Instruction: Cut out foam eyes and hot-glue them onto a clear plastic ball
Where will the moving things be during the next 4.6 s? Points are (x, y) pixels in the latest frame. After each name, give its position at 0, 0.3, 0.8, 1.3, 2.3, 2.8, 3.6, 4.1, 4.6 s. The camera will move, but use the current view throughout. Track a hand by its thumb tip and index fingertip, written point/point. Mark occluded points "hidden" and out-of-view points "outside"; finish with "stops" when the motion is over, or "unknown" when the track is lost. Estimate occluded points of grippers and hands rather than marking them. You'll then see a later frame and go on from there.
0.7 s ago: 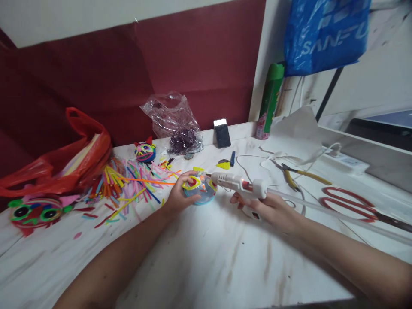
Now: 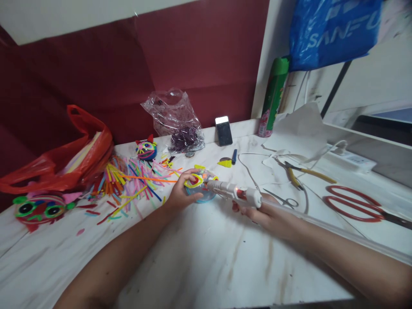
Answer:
white hot glue gun: (238, 193) (238, 194) (238, 194) (239, 193) (240, 193) (261, 175) (258, 166) (254, 178) (253, 175)
right hand: (240, 207)/(238, 211) (240, 207)/(239, 213) (241, 207)/(240, 212) (242, 208)/(241, 214) (243, 208)/(241, 213) (253, 187)/(242, 189) (266, 178)/(267, 177) (259, 180)/(255, 175) (211, 189)/(203, 186)

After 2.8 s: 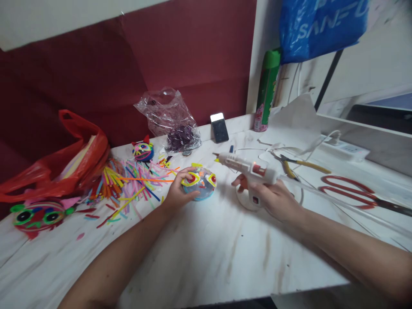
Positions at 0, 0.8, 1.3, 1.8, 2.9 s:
white hot glue gun: (254, 170) (253, 161) (249, 173) (247, 170) (247, 170)
right hand: (247, 182)/(238, 185) (262, 173)/(262, 172) (254, 174)/(251, 170) (207, 186)/(199, 184) (208, 185)/(200, 185)

